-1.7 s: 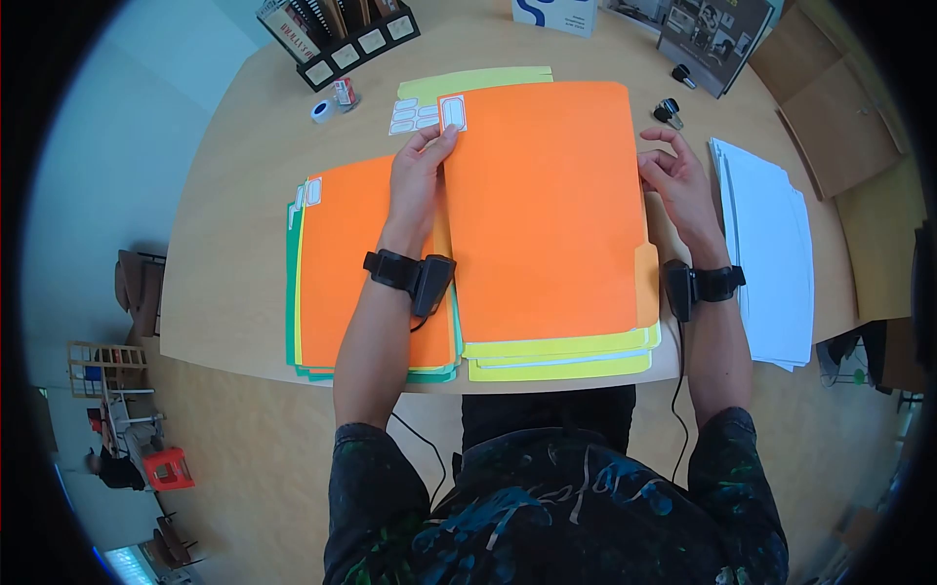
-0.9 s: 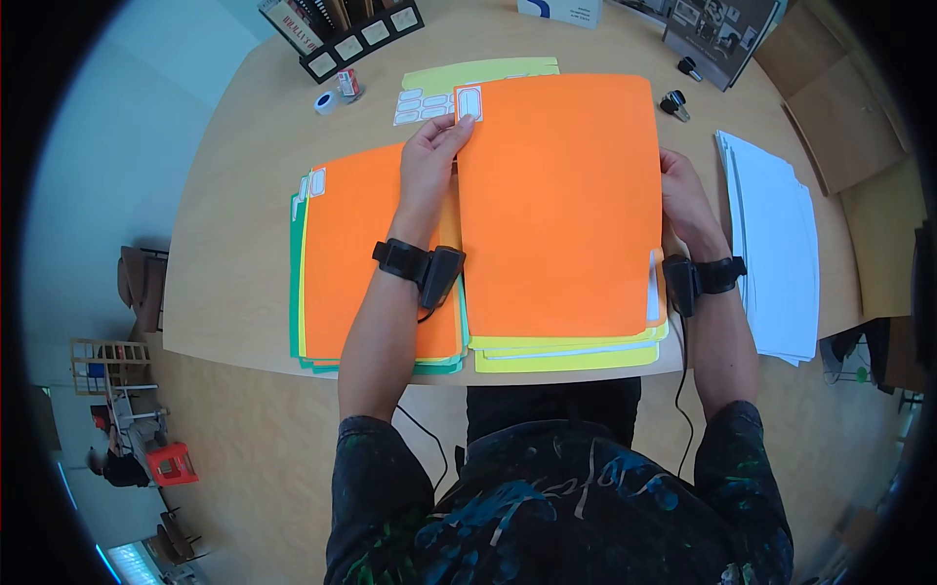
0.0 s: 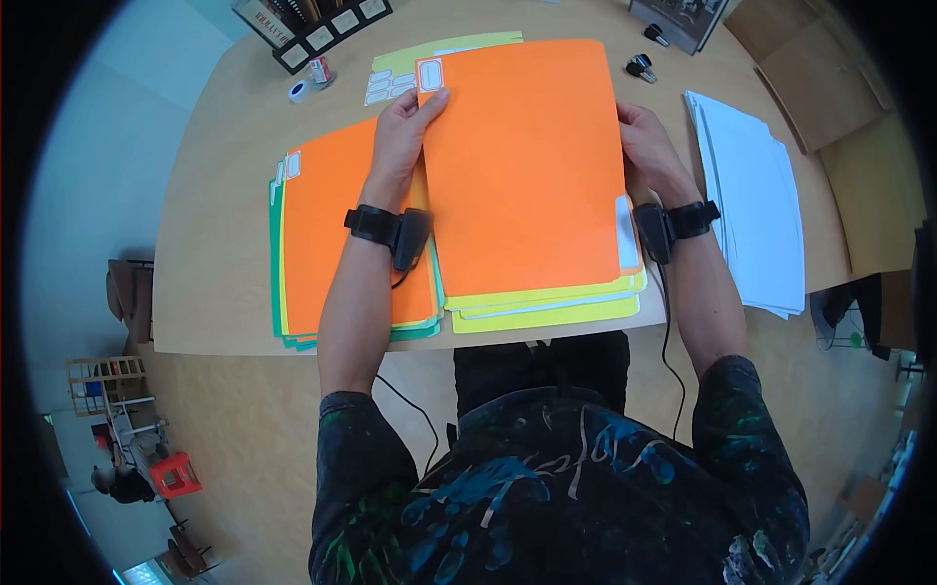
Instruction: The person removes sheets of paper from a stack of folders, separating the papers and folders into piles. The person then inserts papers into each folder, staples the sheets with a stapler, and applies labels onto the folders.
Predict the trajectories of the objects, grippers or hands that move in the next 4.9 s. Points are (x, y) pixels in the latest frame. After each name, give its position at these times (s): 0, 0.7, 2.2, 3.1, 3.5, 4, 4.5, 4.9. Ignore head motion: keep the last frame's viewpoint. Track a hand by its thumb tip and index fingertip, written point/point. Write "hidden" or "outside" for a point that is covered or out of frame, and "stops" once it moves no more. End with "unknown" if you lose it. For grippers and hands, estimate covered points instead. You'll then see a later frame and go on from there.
orange folder: (524, 168) (495, 116) (340, 221) stops
yellow folder: (542, 298) (542, 298) (527, 196) (541, 189) (538, 186) (538, 180) (359, 201) (359, 230)
white paper sheets: (627, 231) (636, 140) (750, 202) (750, 202) (750, 202) (750, 202) hidden hidden
white paper sheets: hidden hidden hidden hidden hidden (641, 186) (740, 173) (750, 198)
left hand: (444, 91)/(448, 87) (365, 33)/(389, 34) (450, 106)/(430, 98) (448, 102)/(460, 95) (446, 104)/(454, 98) (431, 86)/(454, 83) (263, 131)/(280, 135) (289, 164)/(278, 164)
right hand: (592, 114)/(587, 112) (645, 77)/(631, 78) (604, 130)/(607, 118) (598, 113)/(585, 124) (605, 105)/(582, 114) (603, 113)/(592, 110) (794, 125)/(785, 129) (789, 180)/(809, 182)

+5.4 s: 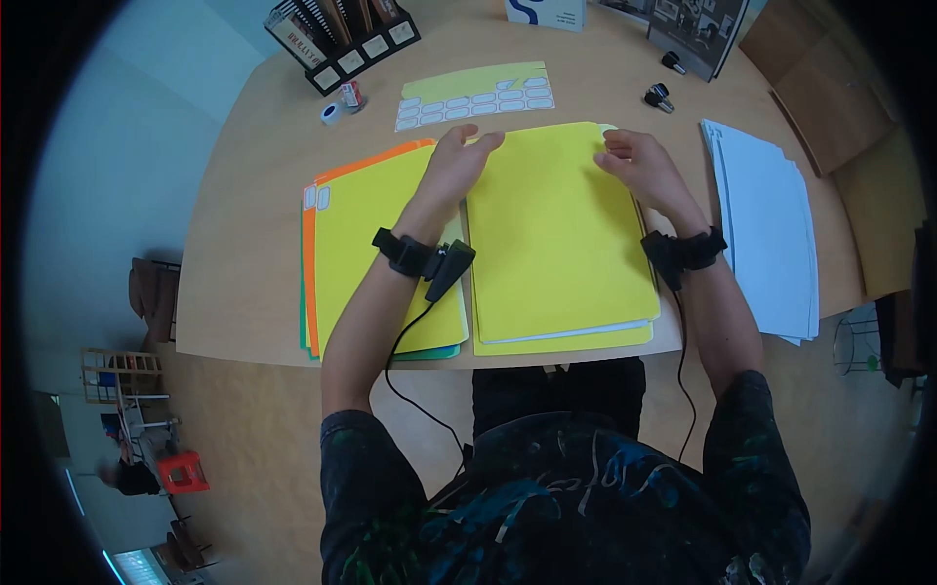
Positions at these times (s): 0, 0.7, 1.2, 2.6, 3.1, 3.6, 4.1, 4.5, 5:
yellow folder: (561, 231) (564, 231) (563, 234) (404, 181) (380, 254) (365, 247) stops
yellow folder: hidden hidden hidden (568, 233) (568, 233) (563, 230) (555, 233) (570, 236) (384, 192)
white paper sheets: (568, 333) (568, 342) (572, 348) (723, 181) (765, 227) (769, 231) (769, 231) (769, 231) hidden
white paper sheets: hidden hidden hidden hidden hidden hidden hidden (581, 103) (772, 206)
left hand: (500, 135)/(487, 136) (468, 144)/(460, 123) (462, 165)/(443, 138) (262, 137)/(283, 132) (309, 187)/(293, 179) (488, 145)/(476, 145) (474, 138)/(468, 129) (485, 133)/(491, 137) (261, 134)/(275, 135)
right hand: (600, 156)/(611, 140) (620, 174)/(628, 172) (614, 175)/(618, 169) (798, 131)/(787, 128) (809, 188)/(825, 187) (620, 153)/(618, 157) (612, 155)/(600, 144) (616, 156)/(611, 147) (820, 157)/(816, 157)

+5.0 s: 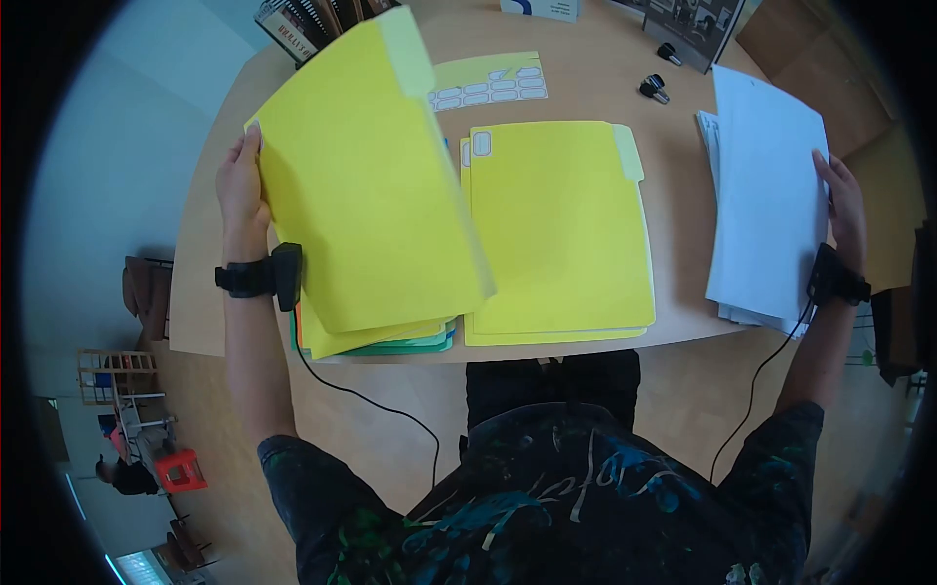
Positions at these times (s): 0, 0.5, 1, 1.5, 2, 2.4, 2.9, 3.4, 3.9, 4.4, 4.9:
yellow folder: (373, 183) (378, 245) (354, 231) (354, 231) (354, 231) hidden hidden hidden hidden hidden hidden
yellow folder: (559, 227) (559, 227) (556, 228) (559, 210) (349, 188) (363, 243) (349, 236) stops
yellow folder: hidden hidden hidden hidden (550, 233) (550, 233) (550, 230) (540, 224) (544, 222) (553, 209) (342, 230)
white paper sheets: (769, 197) (760, 225) (770, 225) (770, 225) hidden hidden hidden hidden hidden hidden hidden
white paper sheets: hidden hidden hidden (650, 152) (763, 186) (763, 225) (768, 227) (768, 227) (768, 227) (768, 227) hidden
left hand: (250, 126)/(264, 128) (318, 165)/(312, 162) (475, 153)/(471, 152) (462, 133)/(480, 137) (247, 147)/(265, 148) (291, 195)/(286, 195) (479, 142)/(480, 148) (460, 131)/(467, 131) (453, 130)/(465, 131) (434, 109)/(449, 111) (251, 180)/(261, 179)
right hand: (818, 149)/(813, 150) (791, 170)/(806, 165) (630, 144)/(624, 152) (626, 142)/(621, 149) (819, 142)/(805, 141) (797, 195)/(803, 201) (616, 157)/(627, 151) (616, 148)/(602, 147) (599, 172)/(596, 170) (622, 131)/(612, 124) (819, 170)/(816, 176)

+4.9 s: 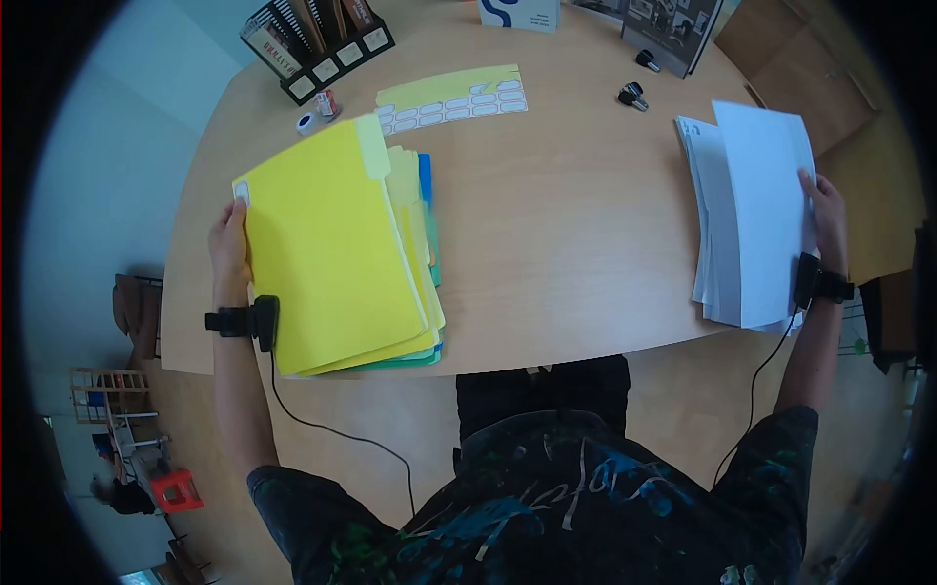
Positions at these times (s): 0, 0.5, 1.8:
yellow folder: (329, 249) (348, 261) (510, 235)
white paper sheets: (767, 212) (744, 222) (753, 226)
stack of colored folders: (359, 271) (359, 271) (515, 239)
left hand: (238, 199)/(248, 199) (291, 227)/(284, 238) (449, 189)/(446, 190)
right hand: (801, 168)/(798, 175) (780, 188)/(801, 185) (569, 243)/(606, 185)

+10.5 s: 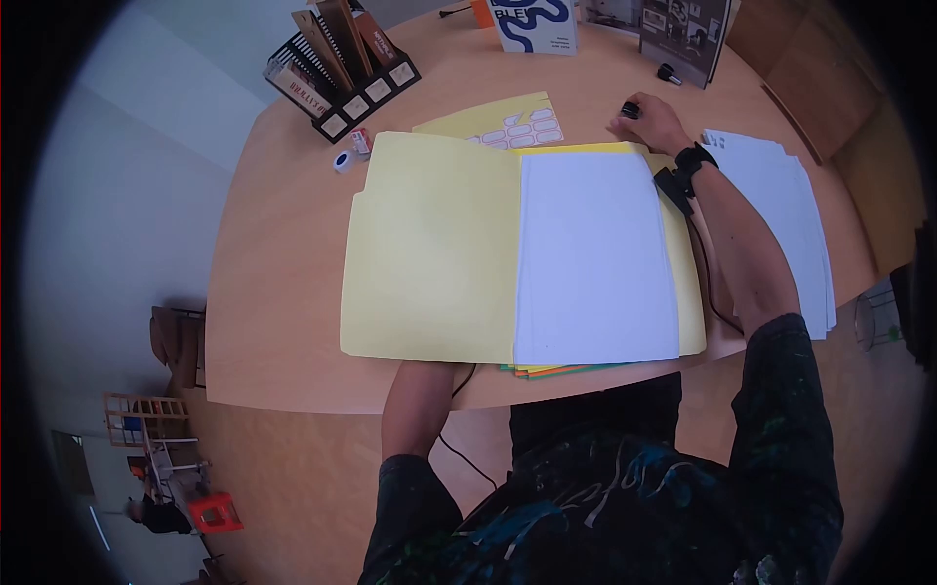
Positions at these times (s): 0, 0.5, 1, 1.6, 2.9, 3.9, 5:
yellow folder: hidden (520, 248) (550, 247) (599, 252) (577, 261) (571, 253) (419, 275)
white paper sheets: (594, 256) (595, 259) (619, 273) (554, 383) (500, 375) (508, 382) (395, 384)
stack of colored folders: (564, 369) (564, 369) (564, 369) (564, 369) (564, 369) (564, 369) (584, 255)
right hand: (615, 120)/(628, 106) (560, 278)/(542, 217) (573, 301)/(544, 231) (619, 143)/(616, 125) (635, 89)/(630, 89) (627, 143)/(625, 130) (628, 188)/(642, 150)

